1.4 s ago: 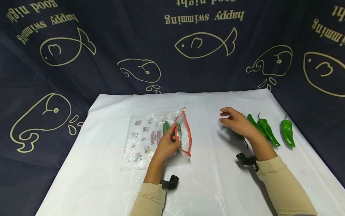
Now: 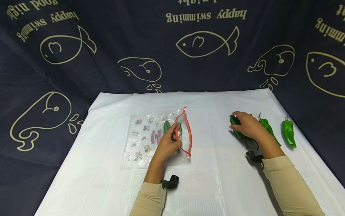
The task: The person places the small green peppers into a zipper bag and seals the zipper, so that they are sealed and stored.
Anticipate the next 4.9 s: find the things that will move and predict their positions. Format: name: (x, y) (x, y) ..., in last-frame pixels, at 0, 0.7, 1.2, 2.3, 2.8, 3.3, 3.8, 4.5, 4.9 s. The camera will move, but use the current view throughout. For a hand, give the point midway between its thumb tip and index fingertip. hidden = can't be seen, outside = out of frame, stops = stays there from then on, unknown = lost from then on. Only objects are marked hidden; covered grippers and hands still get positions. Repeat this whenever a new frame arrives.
small green pepper: (237, 126) (236, 126) (234, 127) (229, 128) (222, 128) (215, 126) (206, 126) (196, 121) (192, 120)
right hand: (233, 120) (232, 122) (232, 122) (227, 121) (221, 121) (215, 119) (206, 119) (197, 114) (194, 113)

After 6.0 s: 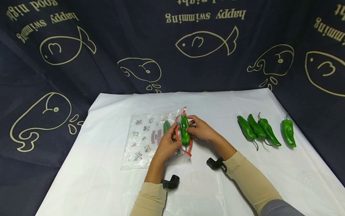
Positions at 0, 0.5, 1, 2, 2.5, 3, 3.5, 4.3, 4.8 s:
small green pepper: (185, 130) (185, 132) (184, 132) (175, 127) stops
right hand: (186, 124) (186, 124) (186, 125) (183, 129) (186, 127) (201, 121) (218, 115) (239, 118) (244, 120)

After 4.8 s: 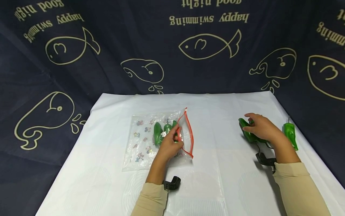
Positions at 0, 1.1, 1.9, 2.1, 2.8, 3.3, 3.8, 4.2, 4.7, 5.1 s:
small green pepper: (246, 130) (245, 130) (244, 130) (244, 130) (240, 129) (235, 126) (226, 127) (219, 126) (213, 124) (207, 122)
right hand: (246, 122) (244, 124) (241, 125) (241, 125) (238, 122) (233, 119) (226, 120) (220, 119) (215, 117) (210, 114)

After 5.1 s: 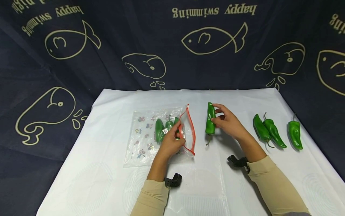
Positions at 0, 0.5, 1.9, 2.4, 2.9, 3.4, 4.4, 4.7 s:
small green pepper: (210, 119) (202, 117) (189, 128) (188, 130) (188, 131) (185, 131) (181, 128) (181, 128)
right hand: (213, 112) (205, 110) (189, 122) (191, 122) (192, 123) (190, 126) (202, 118) (213, 117)

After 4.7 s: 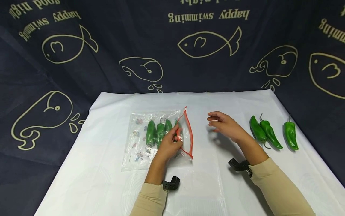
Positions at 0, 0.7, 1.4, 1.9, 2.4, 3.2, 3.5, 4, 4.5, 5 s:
right hand: (210, 119) (232, 119) (255, 122) (253, 125) (253, 126) stops

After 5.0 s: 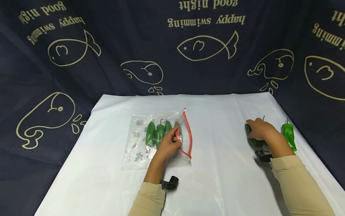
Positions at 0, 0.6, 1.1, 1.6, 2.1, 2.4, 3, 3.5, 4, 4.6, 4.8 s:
small green pepper: (252, 133) (252, 134) (251, 133) (243, 129) (233, 128) (228, 128) (217, 127) (208, 123) (202, 121) (194, 121) (192, 120)
right hand: (251, 130) (250, 130) (248, 128) (241, 123) (233, 123) (226, 124) (216, 123) (210, 120) (203, 117) (195, 115) (193, 115)

